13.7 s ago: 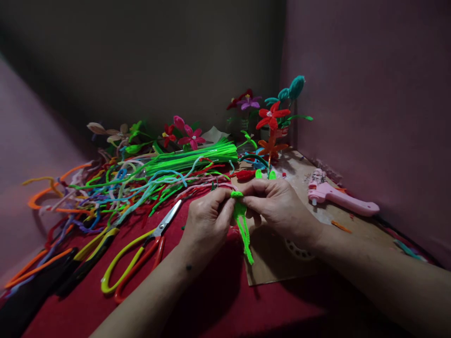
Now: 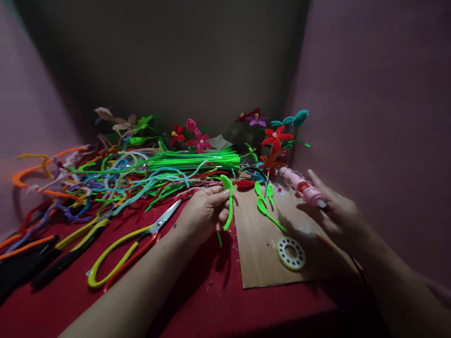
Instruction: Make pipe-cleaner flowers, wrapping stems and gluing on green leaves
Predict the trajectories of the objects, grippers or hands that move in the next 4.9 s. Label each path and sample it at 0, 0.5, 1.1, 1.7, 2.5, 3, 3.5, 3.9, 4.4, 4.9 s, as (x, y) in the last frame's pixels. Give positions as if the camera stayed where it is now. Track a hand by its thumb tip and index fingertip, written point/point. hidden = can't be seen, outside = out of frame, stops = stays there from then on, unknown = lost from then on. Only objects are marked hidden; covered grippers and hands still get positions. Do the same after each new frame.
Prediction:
green pipe-cleaner leaf with stem: (229, 187) (230, 186) (231, 189) (232, 189) (233, 190) (239, 196) (240, 199) stops
green pipe-cleaner leaf with stem: (263, 209) (263, 209) (261, 206) (261, 209) (267, 197) (254, 194) (252, 198) stops
pink hot glue gun: hidden (306, 202) (315, 209) stops
left hand: (236, 193)/(233, 197) (237, 193)/(229, 194) (239, 193)/(232, 198) (238, 194)/(233, 201) (239, 194)/(233, 199) (243, 202)/(236, 210) stops

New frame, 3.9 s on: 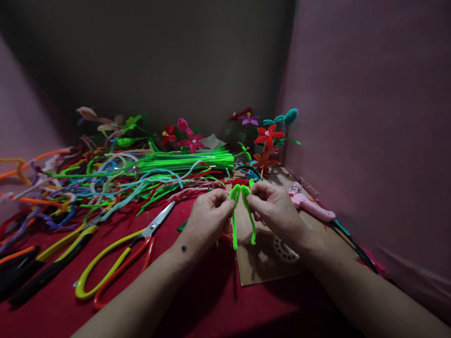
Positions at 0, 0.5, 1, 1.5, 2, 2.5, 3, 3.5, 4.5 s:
left hand: (237, 202)/(231, 212) (237, 203)/(232, 211) (239, 203)/(233, 211) (240, 203)/(234, 211) (240, 205)/(234, 213) (238, 204)/(236, 212) (236, 200)/(232, 207) (240, 200)/(237, 208) (233, 198)/(237, 197)
right hand: (247, 198)/(251, 203) (245, 198)/(248, 203) (244, 199)/(246, 203) (244, 200)/(244, 202) (243, 200)/(245, 203) (241, 200)/(243, 202) (237, 208)/(235, 215) (237, 209)/(238, 215) (240, 211)/(240, 224)

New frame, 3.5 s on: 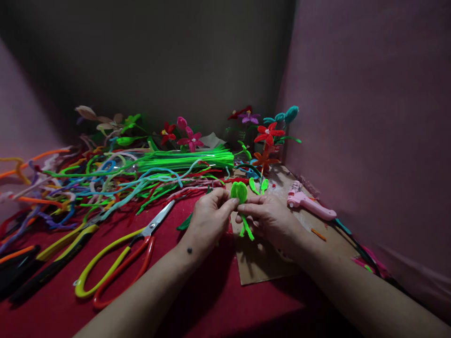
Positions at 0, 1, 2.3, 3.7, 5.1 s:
green pipe-cleaner leaf with stem: (236, 194) (237, 200) (238, 203) (229, 198) (236, 189)
green pipe-cleaner leaf with stem: (242, 194) (242, 199) (243, 201) (232, 195) (238, 187)
left hand: (239, 199)/(236, 207) (233, 197)/(236, 196) (235, 200)/(238, 203) (224, 192)/(223, 197) (223, 199)/(233, 197)
right hand: (237, 208)/(238, 214) (240, 210)/(240, 223) (241, 211)/(244, 222) (239, 204)/(241, 216) (246, 194)/(239, 199)

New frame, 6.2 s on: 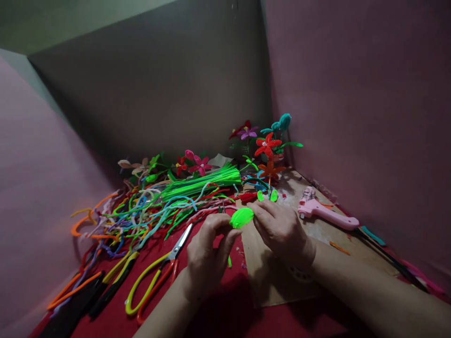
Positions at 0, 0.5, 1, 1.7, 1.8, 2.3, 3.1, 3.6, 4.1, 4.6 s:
green pipe-cleaner leaf with stem: (242, 221) (242, 221) (239, 221) (238, 227) stops
green pipe-cleaner leaf with stem: (242, 214) (242, 215) (240, 217) (241, 223) stops
left hand: (234, 233)/(232, 223) (231, 234)/(236, 229) (226, 233)/(230, 223) (231, 224)/(233, 225) stops
right hand: (254, 214)/(245, 206) (254, 215)/(246, 207) (249, 223)/(251, 236) (246, 237)/(252, 250) (245, 236)/(251, 250) (241, 236)/(243, 244) (249, 230)/(245, 231) (248, 229)/(241, 233) (248, 230)/(242, 234) (249, 233)/(245, 236)

